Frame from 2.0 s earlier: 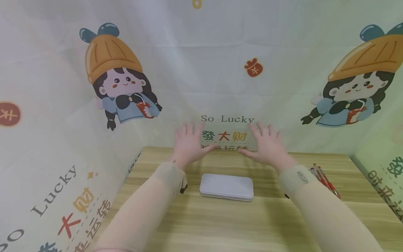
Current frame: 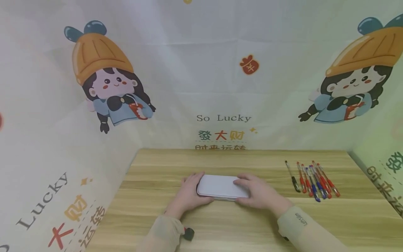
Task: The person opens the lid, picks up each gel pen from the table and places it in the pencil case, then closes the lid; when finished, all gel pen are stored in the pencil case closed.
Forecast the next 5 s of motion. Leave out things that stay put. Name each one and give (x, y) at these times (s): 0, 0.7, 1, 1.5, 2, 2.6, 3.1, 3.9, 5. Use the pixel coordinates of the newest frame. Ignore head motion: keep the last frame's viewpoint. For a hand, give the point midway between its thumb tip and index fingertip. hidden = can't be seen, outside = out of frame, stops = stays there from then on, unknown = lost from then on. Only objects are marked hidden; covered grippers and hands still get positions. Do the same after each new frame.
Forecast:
white pencil case: (223, 188) (223, 188) (224, 188) (225, 187) (225, 183) (226, 180) stops
right hand: (228, 185) (228, 186) (228, 182) (230, 172) (230, 158) (229, 152) (231, 153) (274, 157) (319, 174)

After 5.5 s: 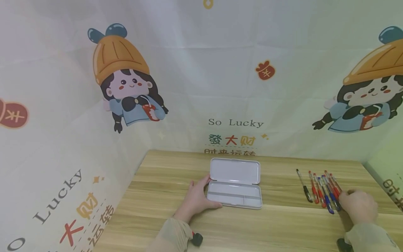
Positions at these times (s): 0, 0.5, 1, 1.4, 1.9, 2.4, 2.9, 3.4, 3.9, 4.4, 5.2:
red gel pen: (334, 183) (336, 183) (332, 178) (306, 172) (271, 171) (246, 177) (235, 183) (234, 188) stops
right hand: (332, 190) (331, 192) (325, 183) (297, 172) (266, 171) (244, 176) (234, 182) (231, 185) (231, 185) (247, 171) (280, 165)

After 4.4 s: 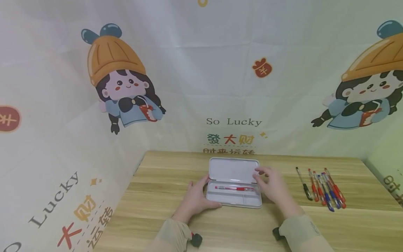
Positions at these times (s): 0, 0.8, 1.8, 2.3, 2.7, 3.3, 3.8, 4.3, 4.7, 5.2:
red gel pen: (333, 184) (333, 184) (333, 184) (333, 184) (332, 183) (333, 184) (334, 182) (327, 175) (305, 168) (279, 166)
right hand: (246, 170) (279, 163) (320, 171) (328, 179) (326, 183) (323, 185) (323, 184) (317, 176) (296, 168) (272, 165)

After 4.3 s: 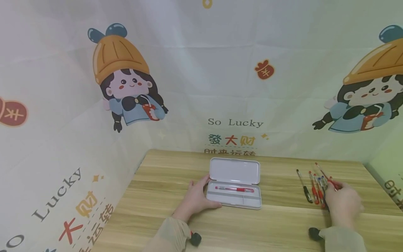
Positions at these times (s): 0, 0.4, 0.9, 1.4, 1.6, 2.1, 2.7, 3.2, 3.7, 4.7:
red gel pen: (327, 178) (306, 170) (280, 167) (258, 171) (250, 174) (240, 184) (238, 190) (238, 193) stops
right hand: (318, 179) (297, 170) (272, 167) (253, 170) (246, 174) (237, 182) (235, 187) (237, 184) (250, 172) (293, 164)

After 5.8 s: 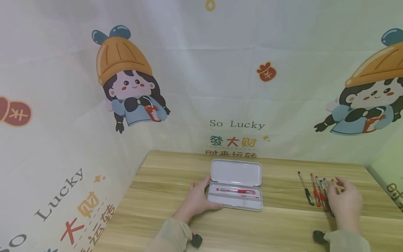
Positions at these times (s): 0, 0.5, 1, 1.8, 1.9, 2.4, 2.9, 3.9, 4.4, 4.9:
red gel pen: (341, 196) (341, 196) (339, 193) (340, 191) (340, 191) (327, 181) (312, 176) (279, 172) (262, 175) (247, 183)
right hand: (320, 175) (329, 182) (329, 190) (327, 191) (327, 189) (316, 179) (300, 174) (270, 171) (255, 174) (241, 181)

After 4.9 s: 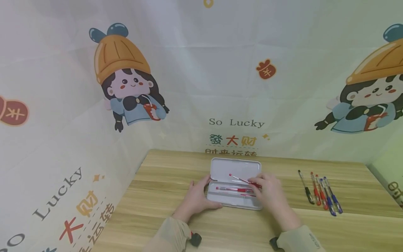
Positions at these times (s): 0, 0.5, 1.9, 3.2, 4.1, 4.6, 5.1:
red gel pen: (246, 181) (239, 188) (239, 192) stops
right hand: (241, 180) (235, 185) (238, 179) (283, 165) (304, 169) (314, 173) (323, 183)

